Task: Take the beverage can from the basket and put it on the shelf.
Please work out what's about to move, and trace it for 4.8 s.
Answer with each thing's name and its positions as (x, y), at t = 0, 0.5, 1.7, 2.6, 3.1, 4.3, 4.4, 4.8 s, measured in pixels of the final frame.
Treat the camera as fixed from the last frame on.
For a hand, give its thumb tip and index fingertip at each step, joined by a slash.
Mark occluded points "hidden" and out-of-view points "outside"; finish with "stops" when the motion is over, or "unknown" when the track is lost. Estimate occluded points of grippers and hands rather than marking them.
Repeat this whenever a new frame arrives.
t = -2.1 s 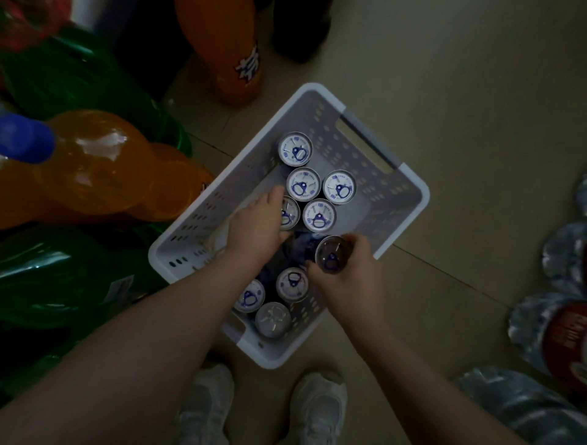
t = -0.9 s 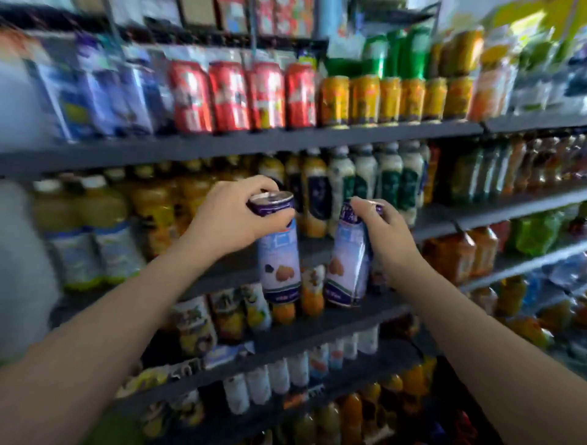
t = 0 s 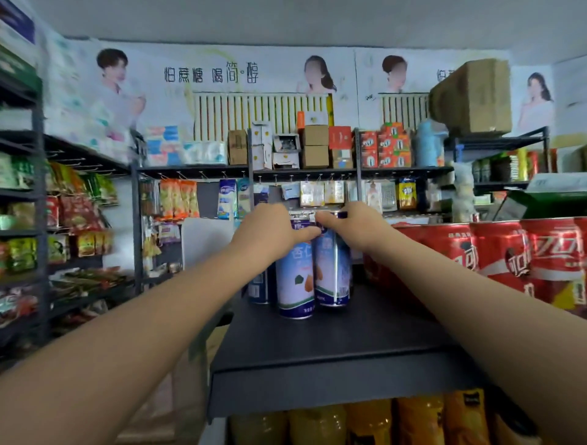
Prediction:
blue-purple almond drink can: (332, 261) (322, 263) (318, 261) hidden hidden hidden hidden hidden
left hand: (319, 229)/(281, 234) (310, 266)/(300, 214) (277, 231)/(280, 211) unknown
right hand: (313, 212)/(339, 230) (317, 239)/(307, 221) (323, 234)/(327, 209) unknown

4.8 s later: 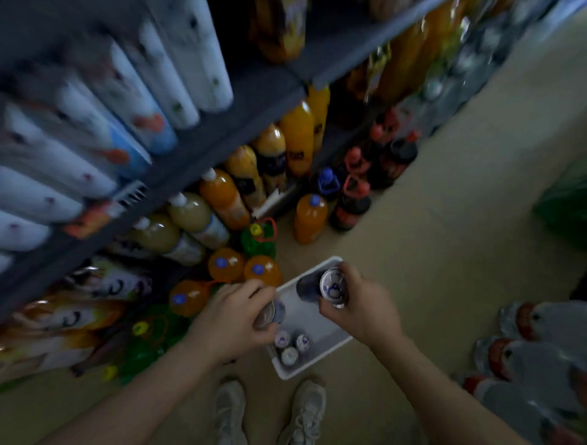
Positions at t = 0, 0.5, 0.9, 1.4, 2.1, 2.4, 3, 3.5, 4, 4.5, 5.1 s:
blue-purple almond drink can: (336, 301) (336, 301) (336, 301) (336, 301) (336, 301) (336, 301) (336, 301) (336, 301) (336, 301) (333, 300) (367, 299)

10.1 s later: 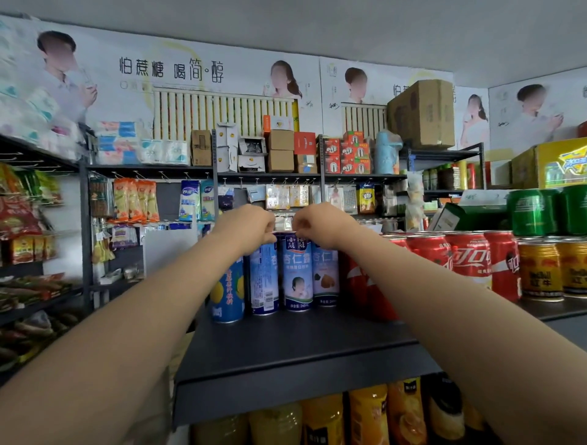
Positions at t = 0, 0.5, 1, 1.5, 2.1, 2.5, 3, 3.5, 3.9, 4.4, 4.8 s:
blue-purple almond drink can: hidden hidden hidden hidden hidden hidden hidden hidden outside outside (295, 282)
blue-purple almond drink can: hidden hidden hidden hidden hidden hidden hidden hidden outside outside (375, 270)
left hand: (276, 235)/(267, 233) (258, 226)/(264, 232) (295, 237)/(298, 224) outside unknown
right hand: (298, 230)/(294, 231) (312, 222)/(301, 229) (319, 227)/(315, 223) outside unknown

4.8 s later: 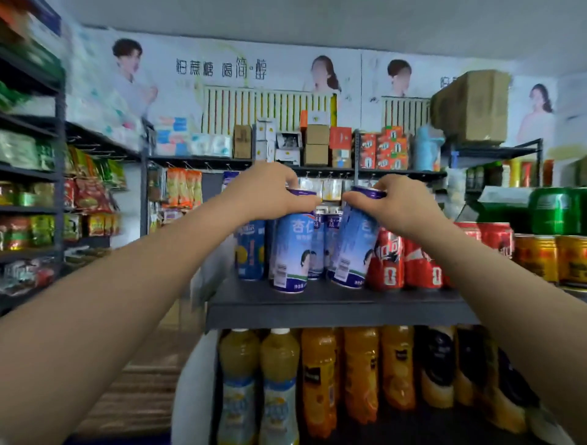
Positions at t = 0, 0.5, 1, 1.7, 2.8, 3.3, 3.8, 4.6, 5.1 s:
blue-purple almond drink can: (293, 241) (303, 250) stops
blue-purple almond drink can: (357, 239) (337, 249) (337, 249) (339, 242) stops
blue-purple almond drink can: outside outside outside outside outside outside hidden outside (575, 435)
left hand: (322, 199)/(289, 202) (310, 219)/(306, 213) (316, 222)/(312, 205) (408, 276)/(399, 264) unknown
right hand: (342, 191)/(374, 203) (320, 214)/(337, 212) (330, 215)/(332, 209) (446, 264)/(448, 260) unknown

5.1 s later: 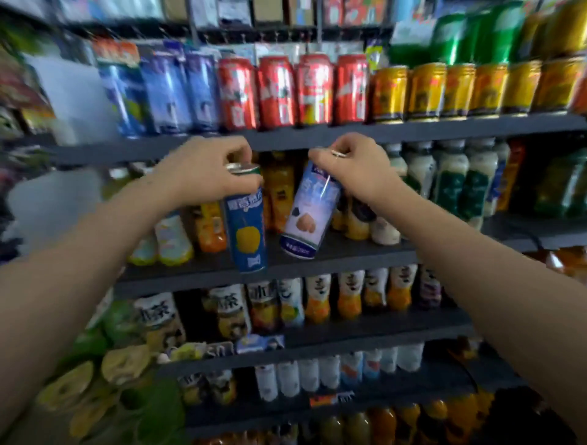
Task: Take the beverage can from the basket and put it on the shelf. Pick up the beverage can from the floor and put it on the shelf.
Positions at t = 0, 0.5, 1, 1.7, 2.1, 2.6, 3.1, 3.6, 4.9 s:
blue can with yellow fruit picture: (245, 218) (91, 73) (85, 98) (105, 100) (50, 78) hidden hidden hidden hidden
blue-purple almond drink can: (312, 206) (166, 70) (128, 98) (135, 99) (84, 87) hidden hidden hidden hidden
left hand: (263, 179)/(248, 168) (85, 4)/(82, 21) (89, 49)/(80, 52) (126, 110)/(103, 51) (99, 117)/(93, 114) (245, 407)/(229, 407) outside outside outside/(306, 428)
right hand: (307, 150)/(327, 163) outside/(170, 20) (88, 52)/(119, 52) (130, 97)/(124, 50) (119, 95)/(124, 79) (276, 383)/(284, 374) outside outside outside

